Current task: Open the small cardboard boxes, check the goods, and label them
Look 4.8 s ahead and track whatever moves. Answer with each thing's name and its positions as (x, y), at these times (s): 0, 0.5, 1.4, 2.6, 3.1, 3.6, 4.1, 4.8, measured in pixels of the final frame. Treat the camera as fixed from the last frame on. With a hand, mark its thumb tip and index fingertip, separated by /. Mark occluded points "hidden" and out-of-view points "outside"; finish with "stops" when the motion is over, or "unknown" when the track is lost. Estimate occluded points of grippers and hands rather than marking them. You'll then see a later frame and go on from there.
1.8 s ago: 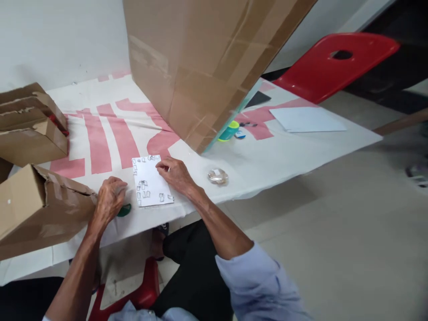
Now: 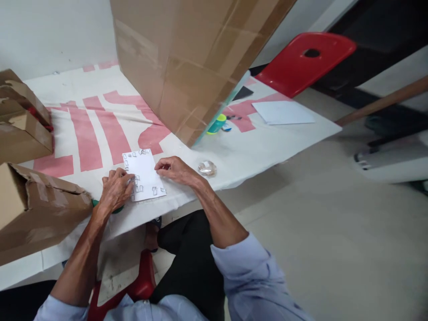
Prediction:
left hand: (131, 184)/(135, 179) (131, 183)/(134, 177) (135, 201)/(133, 186) (136, 203)/(133, 187) (136, 203)/(133, 187) (129, 209)/(131, 196) (131, 217)/(138, 211) (137, 205)/(141, 202)
right hand: (158, 172)/(156, 173) (166, 187)/(163, 188) (168, 187)/(165, 191) (159, 185)/(160, 188) (159, 183)/(162, 186) (153, 193)/(155, 195) (155, 195)/(155, 198) (150, 201)/(149, 202)

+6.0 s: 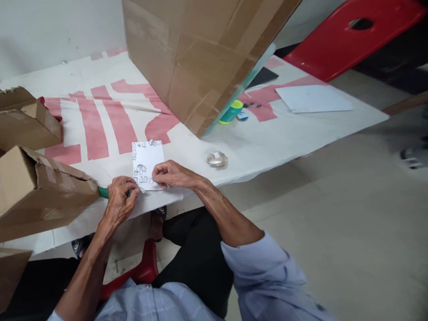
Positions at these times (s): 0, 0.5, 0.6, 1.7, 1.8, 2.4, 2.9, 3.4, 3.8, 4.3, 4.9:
left hand: (135, 189)/(139, 192) (142, 188)/(142, 190) (142, 188)/(142, 190) (150, 182)/(151, 181) (149, 181)/(150, 184) (136, 186)/(138, 188) (148, 189)/(150, 191) (147, 188)/(150, 191) (146, 188)/(144, 185) (149, 188)/(147, 185) (148, 186)/(149, 190)
right hand: (155, 182)/(157, 183) (157, 178)/(158, 180) (157, 178)/(158, 180) (153, 177)/(155, 178) (153, 177)/(155, 179) (159, 171)/(160, 173) (159, 173)/(160, 175) stops

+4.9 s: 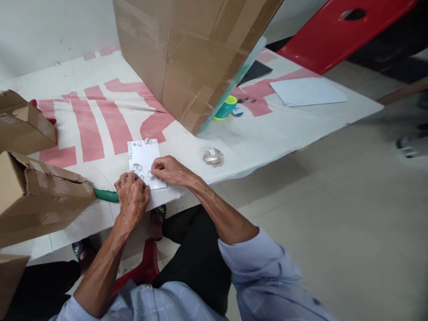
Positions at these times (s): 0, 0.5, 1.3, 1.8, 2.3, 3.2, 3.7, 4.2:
left hand: (144, 187)/(145, 190) (144, 187)/(142, 186) (145, 187)/(147, 191) (145, 188)/(144, 189) (145, 189)/(140, 183) (145, 189)/(147, 188) (145, 189)/(147, 188) (71, 255)/(70, 253)
right hand: (154, 173)/(153, 176) (154, 173)/(153, 176) (154, 171)/(152, 174) (153, 171)/(152, 173) (151, 177)/(150, 181) (151, 180)/(150, 178) (151, 176)/(151, 177) (142, 183)/(149, 184)

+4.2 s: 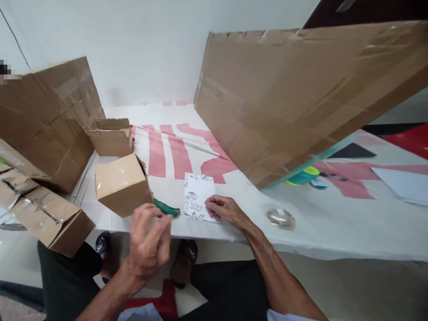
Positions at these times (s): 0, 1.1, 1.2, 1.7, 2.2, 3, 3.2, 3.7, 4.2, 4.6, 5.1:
small cardboard box: (122, 185) (114, 187) (117, 189) (126, 203) (136, 211) (137, 213) (143, 214) (143, 215) (138, 210) (136, 206) (135, 214)
green utility knife: (166, 209) (166, 209) (166, 209) (166, 209) (166, 199) (165, 181) (132, 206) (123, 205) (185, 178) (173, 201) (173, 201)
white sheet with small labels: (200, 197) (204, 196) (216, 201) (216, 217) stops
left hand: (163, 223)/(174, 218) (110, 207)/(90, 173) (111, 211)/(90, 176) (114, 226)/(92, 192) (115, 236)/(97, 203) (118, 241)/(101, 214) (124, 237)/(112, 211) (125, 238)/(114, 209) (121, 235)/(113, 210) (112, 239)/(107, 193) (121, 234)/(108, 190)
right hand: (204, 204)/(208, 208) (170, 210)/(171, 200) (177, 210)/(178, 202) (166, 210)/(166, 191) (162, 220)/(163, 197) (165, 186)/(162, 184) (139, 205)/(132, 204) (122, 206)/(120, 206) (187, 184)/(181, 180) (164, 183)/(159, 185) (154, 235)/(157, 239)

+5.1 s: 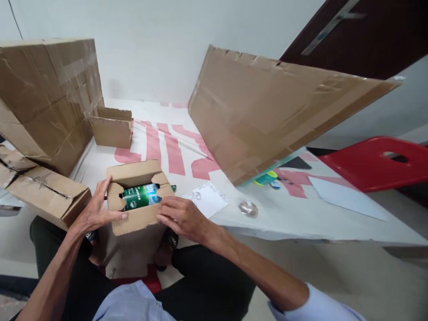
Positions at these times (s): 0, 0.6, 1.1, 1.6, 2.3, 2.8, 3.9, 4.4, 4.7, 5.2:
small cardboard box: (138, 198) (140, 202) (143, 204) (145, 202) (145, 202) (145, 202) (145, 202) (143, 195) (145, 193) (167, 191)
green tin can: (141, 196) (134, 199) (137, 181) (136, 134) (130, 148) (117, 132) (151, 88) (100, 129) (114, 143) (117, 138)
left hand: (126, 214)/(113, 174) (127, 226)/(113, 177) (125, 216)/(114, 174) (136, 155)/(122, 117) (119, 166)/(127, 126) (110, 132)/(117, 133) (128, 108)/(129, 97) (105, 149)/(99, 118) (104, 158)/(112, 136) (104, 151)/(113, 135)
right hand: (157, 215)/(158, 218) (145, 205)/(135, 193) (147, 193)/(140, 165) (150, 138)/(133, 123) (133, 139)/(128, 118) (127, 136)/(121, 130) unknown

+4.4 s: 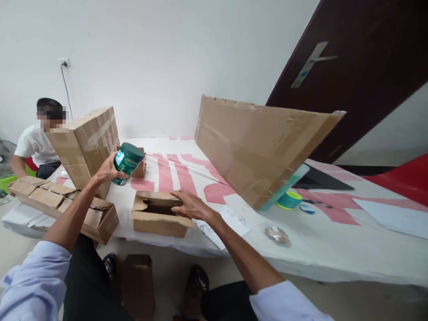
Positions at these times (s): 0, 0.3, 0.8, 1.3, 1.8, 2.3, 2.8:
small cardboard box: (159, 214) (161, 213) (180, 211) (196, 184) (182, 175) (152, 173) (145, 167)
green tin can: (127, 162) (135, 171) (137, 166) (141, 162) (144, 156) stops
left hand: (128, 176)/(124, 154) (126, 184)/(132, 167) (126, 179)/(133, 165) (131, 175)/(136, 162) (133, 167)/(138, 155) unknown
right hand: (173, 206)/(168, 194) (177, 203)/(172, 196) (193, 199)/(188, 193) (210, 178)/(209, 175) (194, 170)/(194, 168) (163, 169)/(161, 167) (173, 193)/(173, 188)

